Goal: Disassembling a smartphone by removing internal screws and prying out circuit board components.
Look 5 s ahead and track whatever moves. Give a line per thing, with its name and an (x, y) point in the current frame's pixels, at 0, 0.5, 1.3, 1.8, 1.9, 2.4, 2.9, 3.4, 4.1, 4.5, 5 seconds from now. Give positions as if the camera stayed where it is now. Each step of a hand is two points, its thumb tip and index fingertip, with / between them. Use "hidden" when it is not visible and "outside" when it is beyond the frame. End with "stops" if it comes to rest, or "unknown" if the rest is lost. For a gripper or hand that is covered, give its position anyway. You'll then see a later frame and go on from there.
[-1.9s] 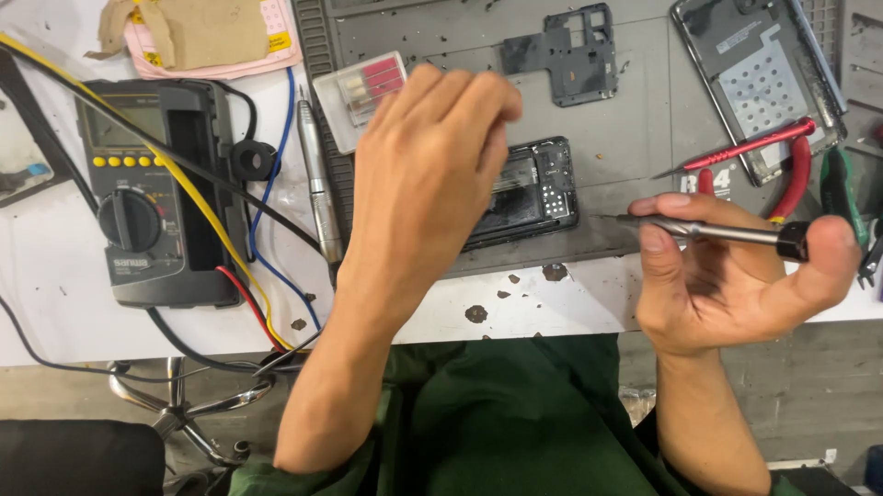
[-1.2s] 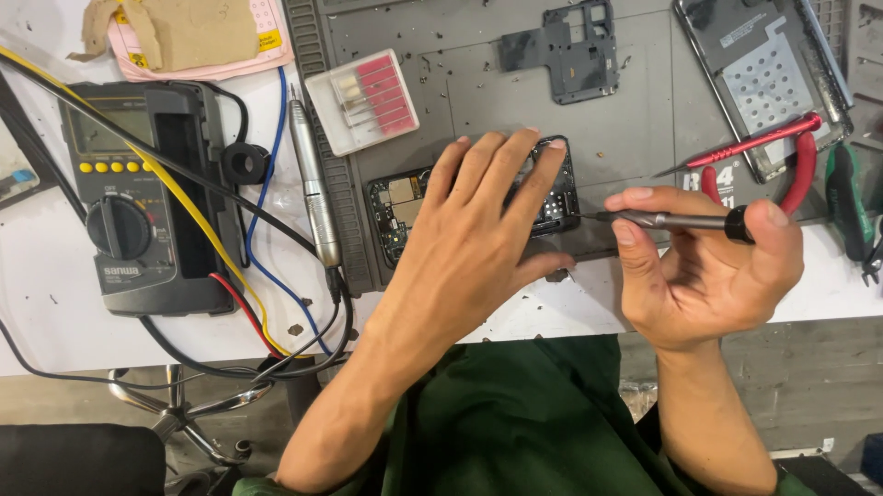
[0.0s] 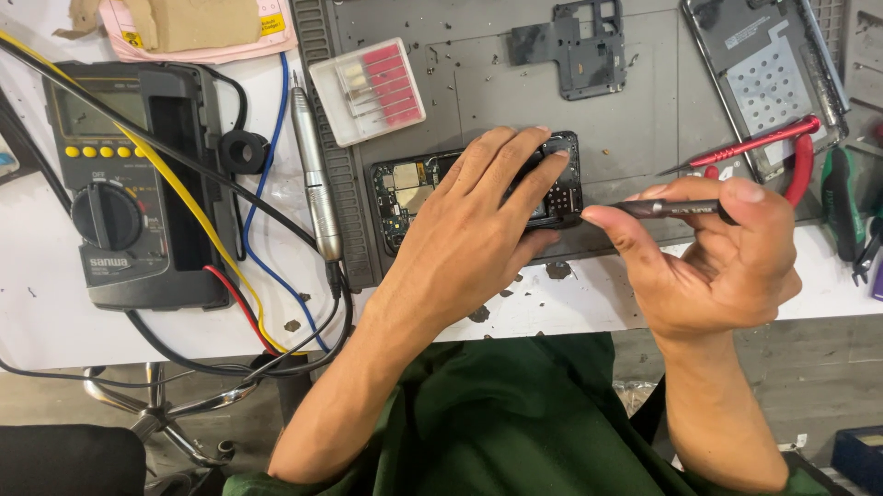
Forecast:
silver precision screwdriver with black cap: (666, 208) (686, 193) (656, 211) (637, 231) (628, 229) (677, 222) (639, 227) (733, 199) (726, 182) (725, 184) (694, 178)
left hand: (553, 233)/(556, 160) (554, 232)/(555, 159) (551, 233)/(559, 166) (553, 240)/(564, 166) (567, 249)/(575, 164) (648, 272)/(692, 184) (563, 213)/(564, 213) (553, 201)/(551, 222) (570, 205)/(553, 224) (565, 212)/(554, 220) (459, 101)/(474, 87)
right hand: (599, 206)/(737, 186) (612, 192)/(758, 165) (606, 239)/(704, 194) (609, 251)/(677, 224) (665, 238)/(670, 232) (701, 233)/(690, 208) (674, 237)/(669, 217) (690, 204)/(872, 159) (689, 178)/(866, 146) (690, 181)/(869, 151) (653, 183)/(794, 143)

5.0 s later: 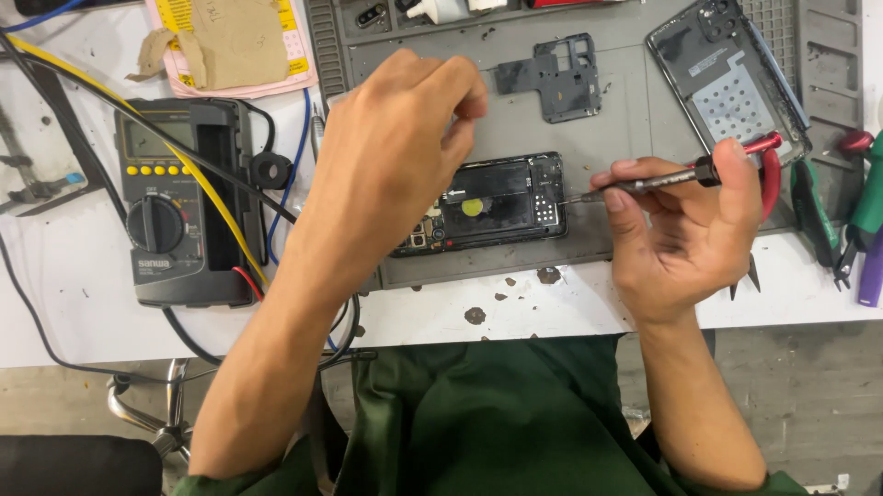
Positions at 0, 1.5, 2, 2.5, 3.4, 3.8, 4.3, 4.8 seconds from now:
silver precision screwdriver with black cap: (651, 182) (616, 192) (619, 211) (607, 197) (620, 196) (620, 199) (693, 167) (645, 175)
right hand: (621, 189)/(725, 148) (585, 212)/(647, 184) (625, 214)/(637, 187) (637, 198)/(626, 187) (609, 211)/(660, 179) (606, 200)/(664, 179) (679, 174)/(821, 129) (630, 181)/(713, 138)

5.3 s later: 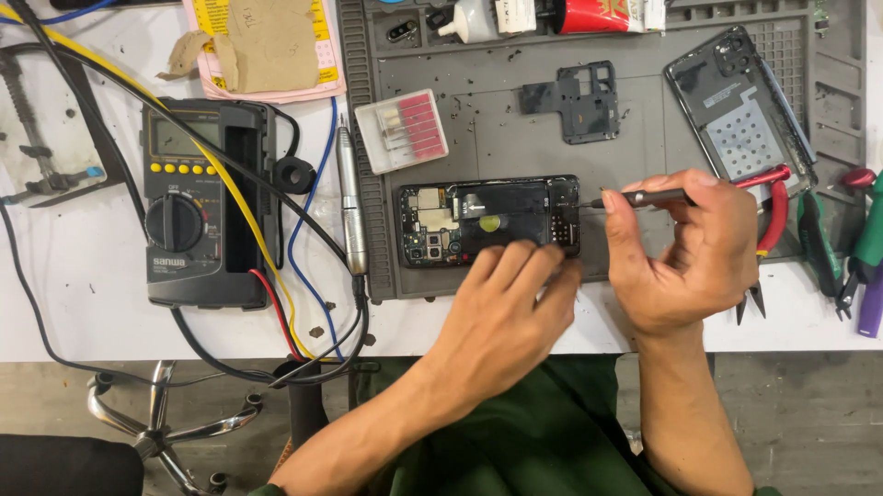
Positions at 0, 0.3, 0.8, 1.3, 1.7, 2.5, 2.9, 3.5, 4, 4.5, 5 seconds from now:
silver precision screwdriver with black cap: (643, 198) (615, 214) (611, 201) (635, 198) (642, 196) (623, 208) (626, 199) (618, 201) (704, 196) (708, 215) (644, 210)
left hand: (557, 277)/(564, 271) (567, 326)/(565, 314) (559, 329)/(558, 329) (613, 227)/(679, 143) (623, 216)/(653, 184) (610, 230)/(622, 219) (573, 207)/(669, 162) (548, 201)/(553, 205) (553, 210)/(552, 201) (550, 210)/(549, 194) (534, 179)/(558, 187)
right hand: (615, 192)/(688, 181) (606, 209)/(649, 197) (598, 195)/(645, 175) (659, 201)/(671, 176) (638, 202)/(660, 183) (644, 210)/(654, 180) (638, 203)/(662, 167) (612, 209)/(664, 175) (674, 205)/(814, 168) (687, 218)/(841, 190) (621, 218)/(709, 181)

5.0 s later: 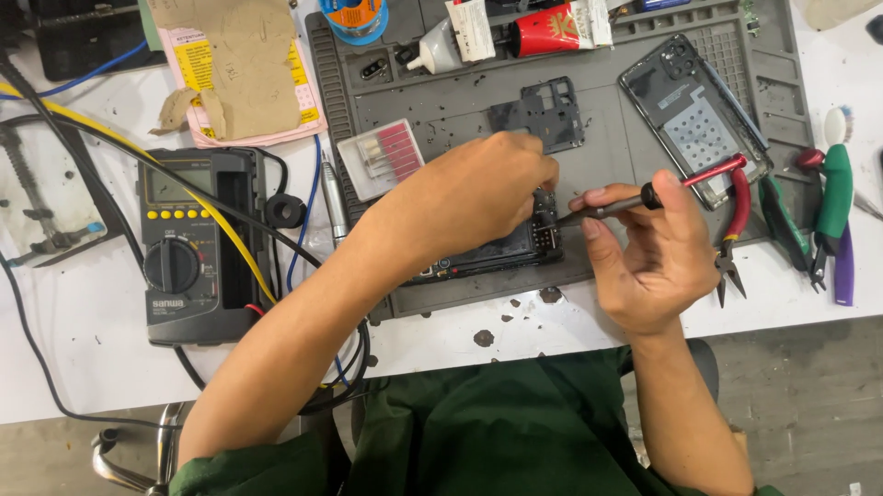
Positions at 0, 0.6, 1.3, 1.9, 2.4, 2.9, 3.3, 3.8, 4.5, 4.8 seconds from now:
silver precision screwdriver with black cap: (611, 208) (608, 217) (604, 219) (572, 244) (568, 242) (564, 240) (589, 225) (577, 231) (608, 222) (686, 165)
left hand: (511, 190)/(535, 195) (558, 235)/(552, 238) (554, 236)/(549, 234) (549, 244)/(528, 253) (548, 234)/(569, 214) (559, 263)/(587, 252) (520, 180)/(542, 177) (530, 227)/(584, 212) (529, 233)/(521, 233) (525, 222)/(524, 223)
right hand: (593, 217)/(663, 175) (592, 224)/(644, 189) (589, 227)/(635, 193) (587, 252)/(592, 243) (590, 246)/(587, 233) (595, 237)/(584, 233) (603, 233)/(619, 199) (596, 241)/(611, 205) (595, 222)/(663, 191) (671, 163)/(800, 114)

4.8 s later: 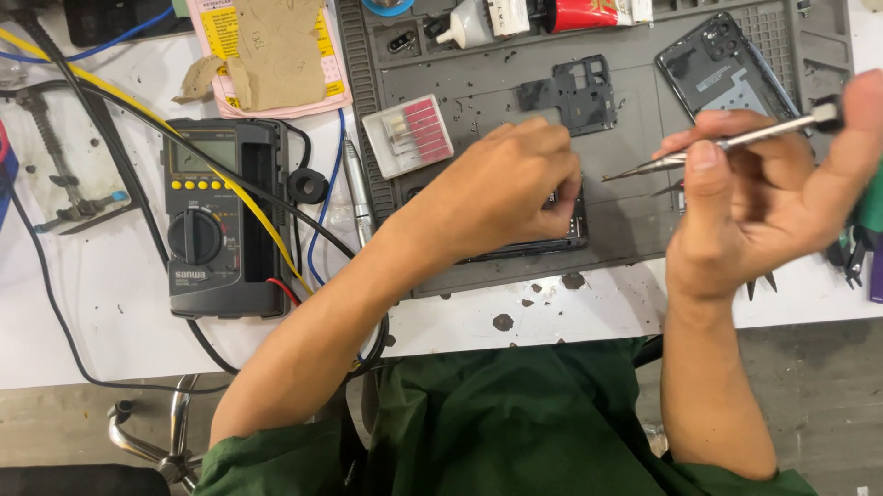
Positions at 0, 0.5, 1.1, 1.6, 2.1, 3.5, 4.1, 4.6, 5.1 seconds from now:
silver precision screwdriver with black cap: (724, 145) (643, 136) (620, 144) (576, 162) (620, 177) (612, 185) (637, 178) (637, 191) (661, 180)
left hand: (549, 202)/(548, 203) (496, 130)/(507, 131) (491, 127)/(492, 132) (540, 197)/(579, 118) (553, 180)/(547, 182) (590, 200)/(602, 162) (562, 192)/(584, 174) (529, 194)/(548, 184) (529, 190)/(528, 187)
right hand: (707, 142)/(856, 90) (615, 142)/(696, 88) (587, 151)/(647, 114) (586, 162)/(593, 140) (618, 164)/(654, 137) (619, 173)/(613, 151) (660, 173)/(654, 141) (607, 189)/(640, 147) (623, 177)/(662, 145)

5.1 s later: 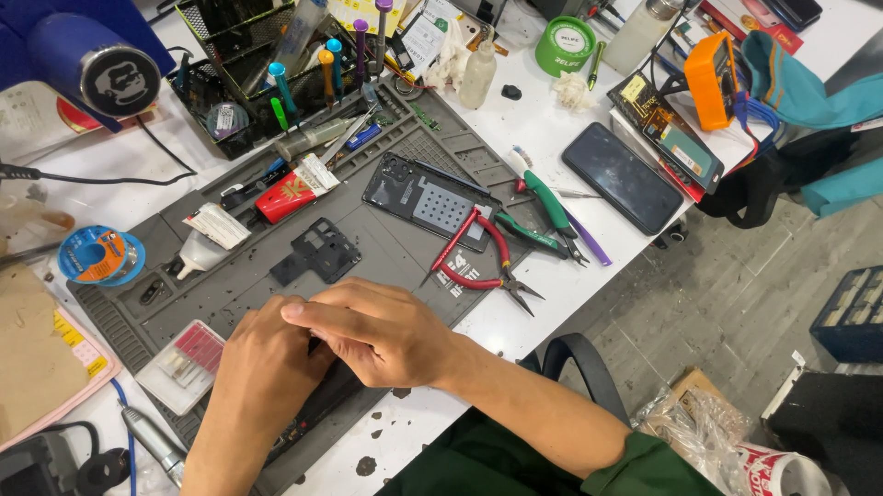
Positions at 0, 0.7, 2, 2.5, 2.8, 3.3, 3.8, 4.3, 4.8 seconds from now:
silver precision screwdriver with black cap: (339, 316) (360, 291) (324, 324) (310, 356) (341, 330) (303, 347) (308, 352) (307, 354) hidden
left hand: (314, 342)/(309, 342) (335, 325)/(323, 331) (240, 303)/(253, 290) (334, 335)/(328, 336) (327, 350)/(343, 326) (329, 336)/(350, 306) (334, 331)/(319, 339) (339, 334)/(337, 319) (342, 329)/(369, 306)
right hand: (319, 325)/(295, 312) (360, 308)/(366, 250) (321, 335)/(317, 317) (336, 365)/(315, 351) (350, 339)/(339, 318) (338, 348)/(316, 333) (337, 346)/(319, 331) (331, 343)/(310, 334) (345, 349)/(326, 332)

